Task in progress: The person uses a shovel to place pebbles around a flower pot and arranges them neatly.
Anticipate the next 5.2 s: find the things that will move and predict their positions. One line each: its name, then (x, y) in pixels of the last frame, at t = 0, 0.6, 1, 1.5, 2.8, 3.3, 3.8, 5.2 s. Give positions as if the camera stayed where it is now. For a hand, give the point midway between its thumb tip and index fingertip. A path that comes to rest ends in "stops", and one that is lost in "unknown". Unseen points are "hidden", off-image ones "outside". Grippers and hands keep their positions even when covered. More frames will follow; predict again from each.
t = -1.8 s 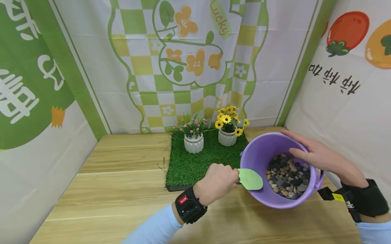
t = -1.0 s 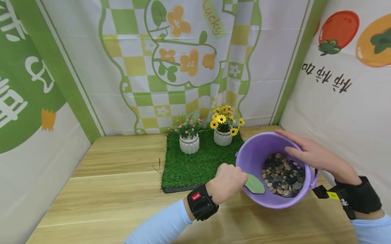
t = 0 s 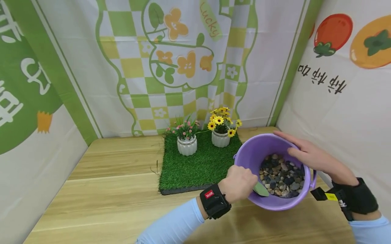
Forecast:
light green shovel: (260, 189) (263, 189) (267, 188) (267, 187) (271, 184) (271, 182) (271, 182) (277, 177)
left hand: (241, 184) (245, 185) (247, 187) (246, 185) (250, 184) (250, 184) (251, 183) (259, 178)

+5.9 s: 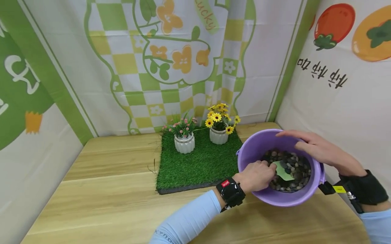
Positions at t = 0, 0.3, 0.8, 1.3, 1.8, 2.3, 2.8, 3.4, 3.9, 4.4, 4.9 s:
light green shovel: (282, 171) (283, 170) (284, 171) (280, 173) (268, 175) (254, 165) (242, 154) (220, 140) (217, 142) (219, 146) (222, 145)
scoop of pebbles: (288, 167) (289, 166) (290, 167) (287, 170) (275, 173) (262, 163) (250, 152) (226, 138) (222, 140) (223, 144) (227, 143)
left hand: (265, 174) (266, 173) (267, 174) (262, 174) (250, 175) (236, 167) (225, 157) (206, 146) (204, 147) (207, 149) (211, 148)

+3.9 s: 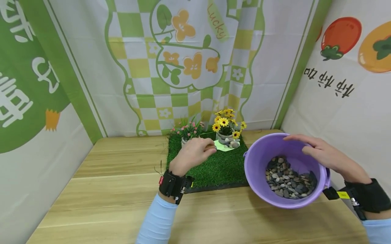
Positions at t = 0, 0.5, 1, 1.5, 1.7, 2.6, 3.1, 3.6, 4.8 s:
scoop of pebbles: (230, 142) (231, 146) (237, 146) (239, 147) (239, 145) (236, 147) (235, 150) stops
left hand: (211, 149) (214, 152) (217, 151) (219, 151) (220, 151) (214, 152) (210, 151) (210, 150) (214, 151)

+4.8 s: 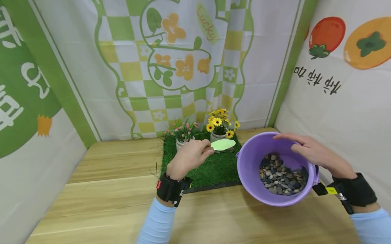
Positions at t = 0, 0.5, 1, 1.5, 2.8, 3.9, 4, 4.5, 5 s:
light green shovel: (222, 144) (222, 144) (229, 149) (241, 159) (258, 186) (263, 187) (264, 187) (267, 187) (266, 185)
left hand: (207, 151) (207, 151) (213, 156) (223, 164) (242, 180) (247, 183) (247, 184) (250, 185) (253, 184)

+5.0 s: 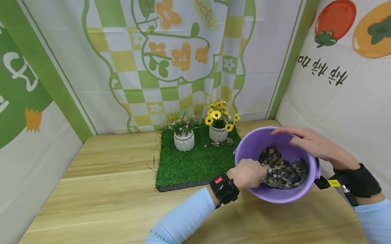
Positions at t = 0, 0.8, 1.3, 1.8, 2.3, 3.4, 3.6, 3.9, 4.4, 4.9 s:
light green shovel: (266, 182) (266, 182) (268, 183) (266, 178) (265, 176) (267, 173) (268, 172) (269, 170) (269, 160) (259, 160)
scoop of pebbles: hidden hidden hidden hidden hidden (273, 170) (273, 169) (275, 167) (277, 157) (267, 157)
left hand: (253, 180) (253, 180) (250, 179) (249, 178) (248, 176) (249, 173) (251, 173) (254, 171) (253, 164) (243, 165)

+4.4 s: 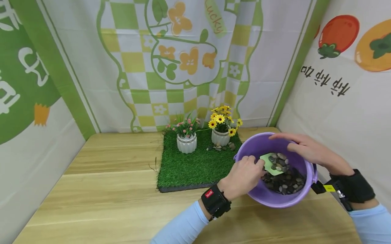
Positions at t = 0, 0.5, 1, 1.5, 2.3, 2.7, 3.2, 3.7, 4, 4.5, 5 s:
light green shovel: (271, 165) (262, 164) (250, 162) (235, 154) (213, 148) (208, 146) (201, 149) (199, 151) (198, 150) (196, 152) (193, 152)
scoop of pebbles: (279, 162) (270, 162) (257, 160) (241, 151) (219, 144) (214, 144) (205, 146) (202, 148) (201, 148) (200, 149) (197, 150)
left hand: (255, 168) (245, 168) (233, 166) (219, 159) (200, 153) (196, 152) (190, 154) (187, 155) (186, 154) (184, 154) (180, 155)

